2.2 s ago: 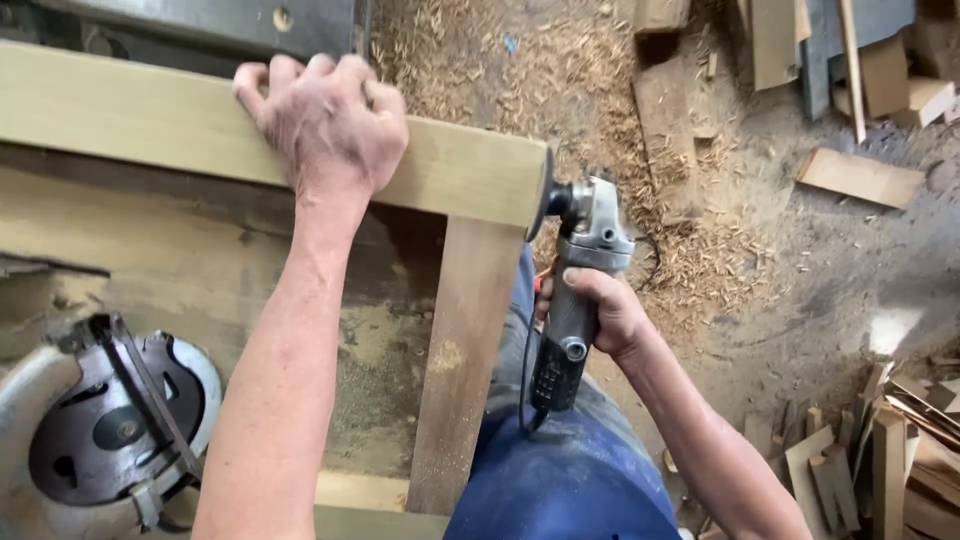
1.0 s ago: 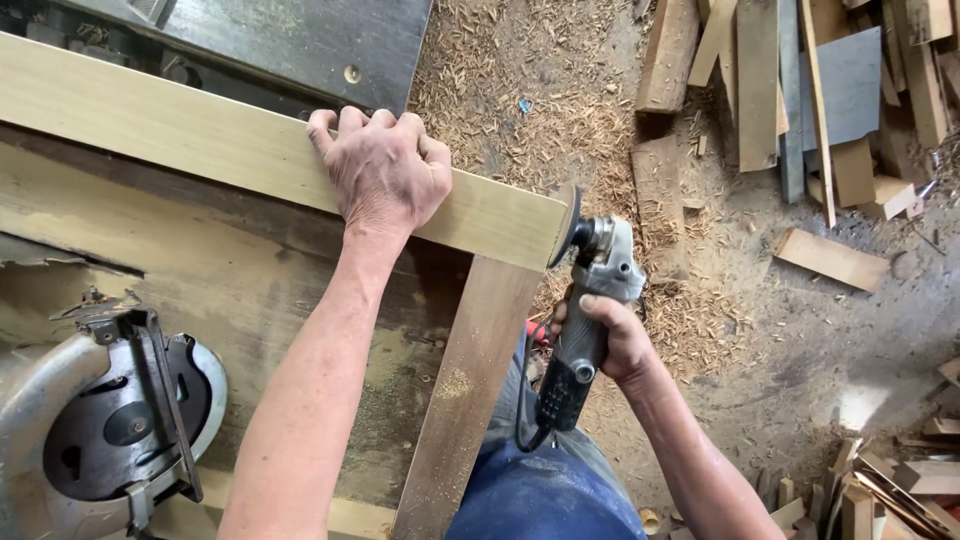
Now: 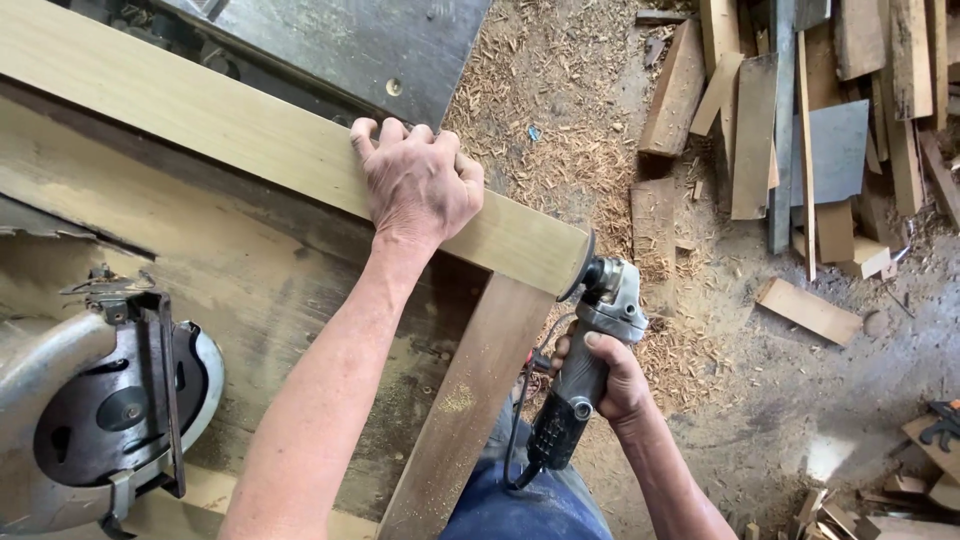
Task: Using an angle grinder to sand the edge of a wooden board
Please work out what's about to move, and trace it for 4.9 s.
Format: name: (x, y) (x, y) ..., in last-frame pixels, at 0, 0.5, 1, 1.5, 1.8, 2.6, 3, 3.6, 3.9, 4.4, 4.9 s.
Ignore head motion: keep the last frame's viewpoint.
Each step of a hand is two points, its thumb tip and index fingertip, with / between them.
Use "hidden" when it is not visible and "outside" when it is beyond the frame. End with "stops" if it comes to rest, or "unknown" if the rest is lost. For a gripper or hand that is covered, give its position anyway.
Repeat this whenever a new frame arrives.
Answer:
angle grinder with sanding disc: (591, 353) (594, 365) (589, 357) (593, 340) (592, 342) (591, 349) (593, 360) (591, 364) (583, 377) (585, 364) (592, 353)
right hand: (587, 340)/(569, 331) (589, 357)/(571, 344) (586, 345)/(568, 338) (591, 328)/(572, 323) (588, 330)/(572, 326) (587, 337)/(570, 331) (587, 350)/(569, 339) (584, 354)/(568, 342) (576, 366)/(560, 355) (577, 352)/(563, 343) (584, 338)/(568, 330)

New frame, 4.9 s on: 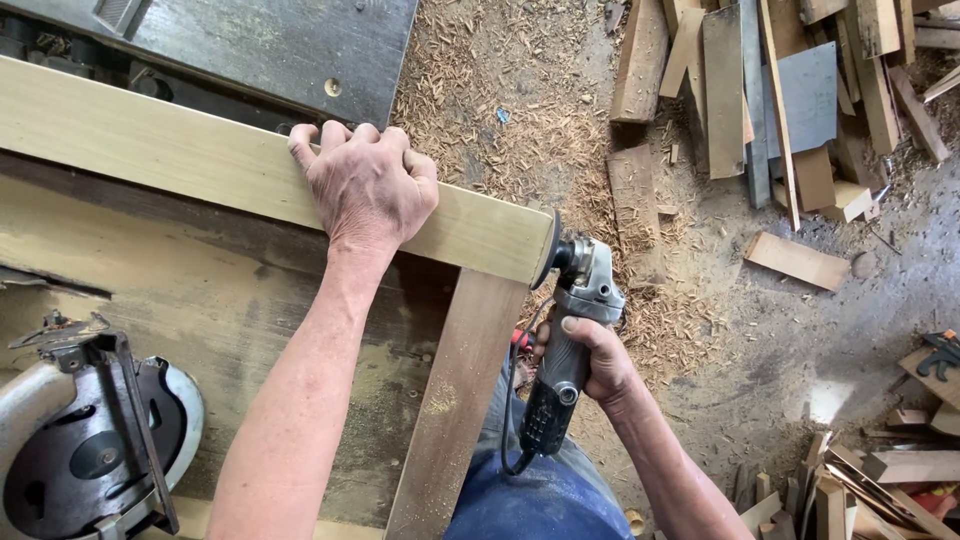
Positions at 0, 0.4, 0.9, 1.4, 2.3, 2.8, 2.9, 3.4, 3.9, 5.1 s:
angle grinder with sanding disc: (574, 337) (578, 320) (567, 358) (563, 386) (547, 360) (554, 357) (553, 354) (545, 356) (546, 344) (561, 357)
right hand: (564, 324)/(549, 317) (568, 307)/(553, 303) (556, 349)/(541, 340) (553, 383)/(537, 360) (534, 346)/(530, 336) (543, 343)/(531, 334) (543, 339)/(532, 332) (537, 343)/(527, 338) (537, 330)/(528, 325) (551, 344)/(537, 341)

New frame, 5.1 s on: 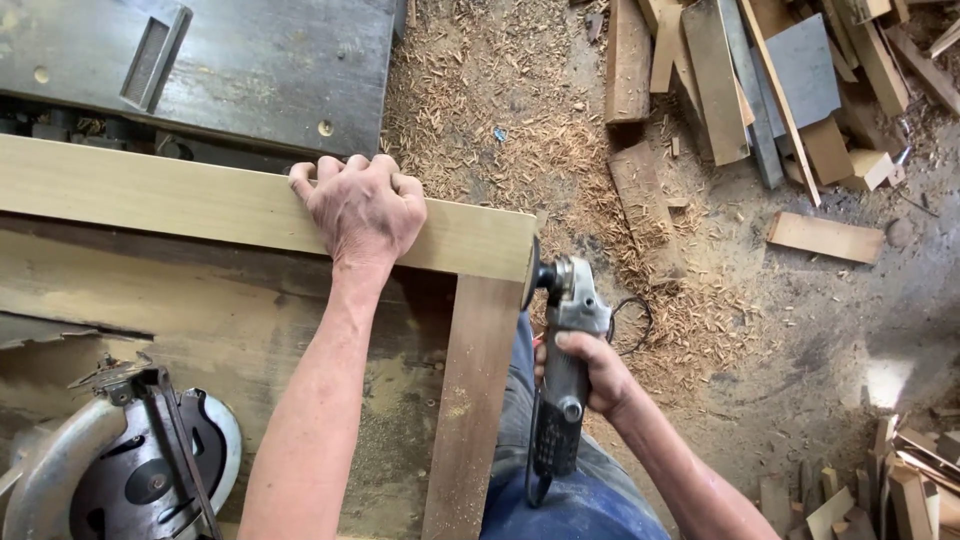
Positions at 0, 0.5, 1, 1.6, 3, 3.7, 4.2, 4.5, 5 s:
angle grinder with sanding disc: (570, 355) (580, 336) (574, 355) (577, 341) (560, 366) (568, 377) (570, 379) (575, 361) (570, 360)
right hand: (558, 343)/(545, 342) (565, 328)/(551, 324) (559, 346)/(546, 341) (565, 329)/(552, 326) (545, 354)/(537, 350) (556, 369)/(541, 355) (557, 371)/(541, 353) (562, 352)/(548, 335) (560, 350)/(540, 349)

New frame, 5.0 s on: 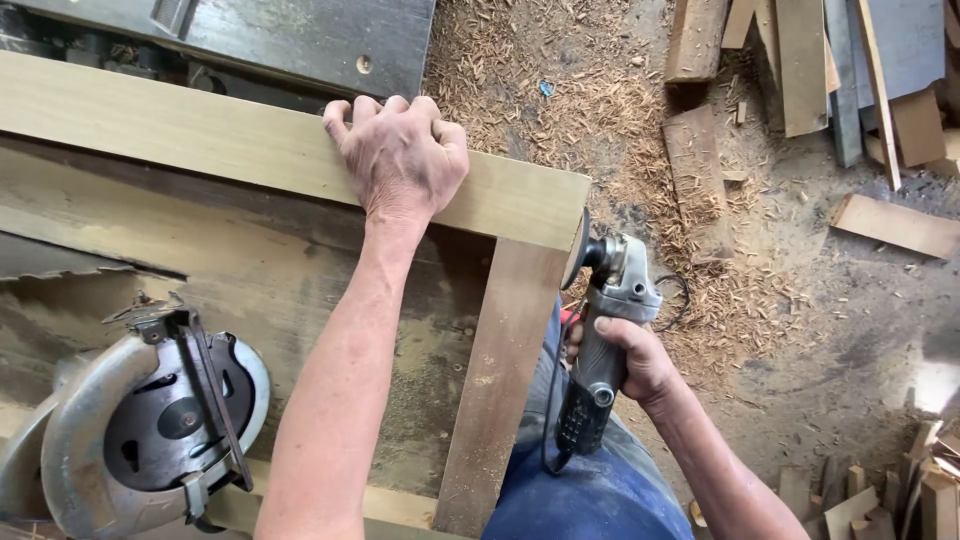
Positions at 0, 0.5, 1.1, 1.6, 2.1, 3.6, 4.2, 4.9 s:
angle grinder with sanding disc: (609, 337) (613, 316) (614, 323) (622, 299) (620, 326) (617, 345) (594, 342) (596, 338)
left hand: (436, 127)/(432, 135) (437, 130)/(429, 136) (437, 126)/(430, 135) (436, 130)/(432, 137) (435, 129)/(431, 137) (439, 131)/(430, 132) (456, 100)/(429, 117) (460, 100)/(432, 114)
right hand: (599, 327)/(577, 324) (605, 304)/(585, 300) (604, 309)/(585, 313) (616, 286)/(597, 282) (609, 314)/(593, 301) (610, 328)/(597, 323) (576, 320)/(572, 313) (577, 318)/(572, 312)

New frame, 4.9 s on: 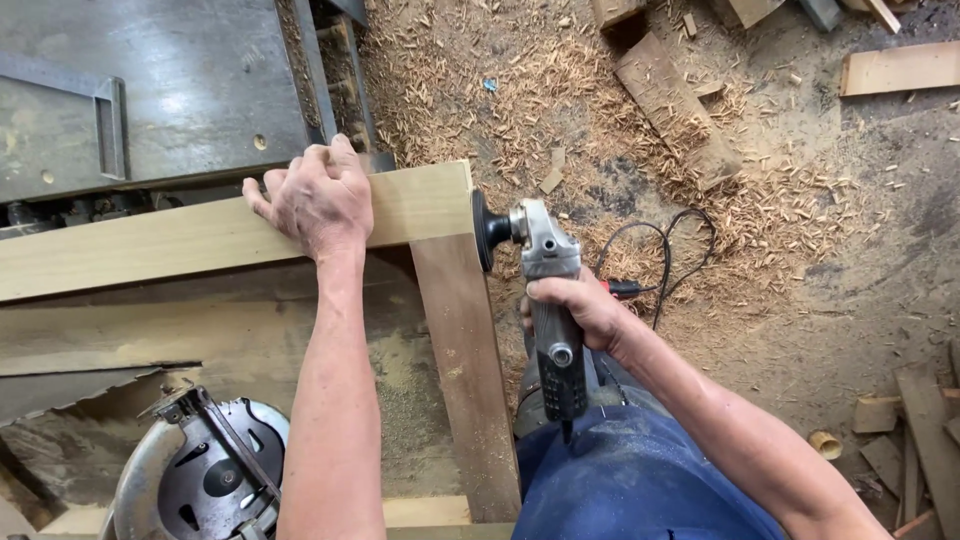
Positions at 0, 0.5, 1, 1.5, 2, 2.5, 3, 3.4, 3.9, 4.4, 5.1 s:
angle grinder with sanding disc: (554, 301) (554, 290) (562, 300) (567, 283) (564, 260) (568, 260) (565, 249) (567, 299) (567, 299) (566, 279) (562, 262)
right hand: (527, 289)/(525, 285) (530, 278)/(528, 275) (547, 291)/(539, 294) (552, 272)/(541, 274) (550, 251)/(538, 243) (555, 251)/(543, 250) (551, 240)/(540, 239) (550, 289)/(536, 286) (551, 289)/(535, 287) (550, 269)/(538, 271) (546, 254)/(535, 247)

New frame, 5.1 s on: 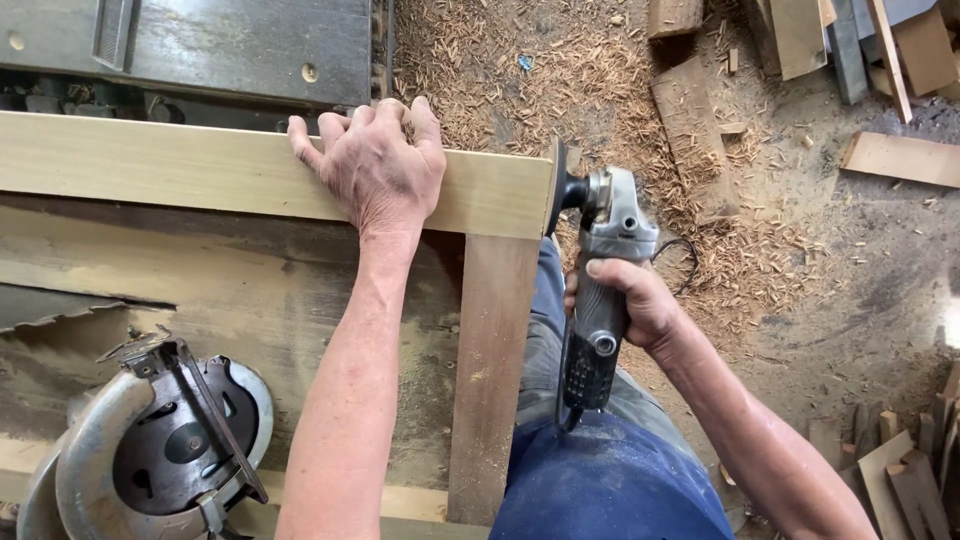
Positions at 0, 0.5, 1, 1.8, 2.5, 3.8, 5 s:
angle grinder with sanding disc: (605, 282) (595, 316) (597, 308) (596, 282) (587, 321) (589, 320) (598, 300)
right hand: (592, 272)/(576, 259) (582, 305)/(567, 299) (583, 297)/(575, 291) (583, 270)/(570, 271) (570, 307)/(566, 294) (571, 309)/(561, 305) (579, 287)/(572, 281)

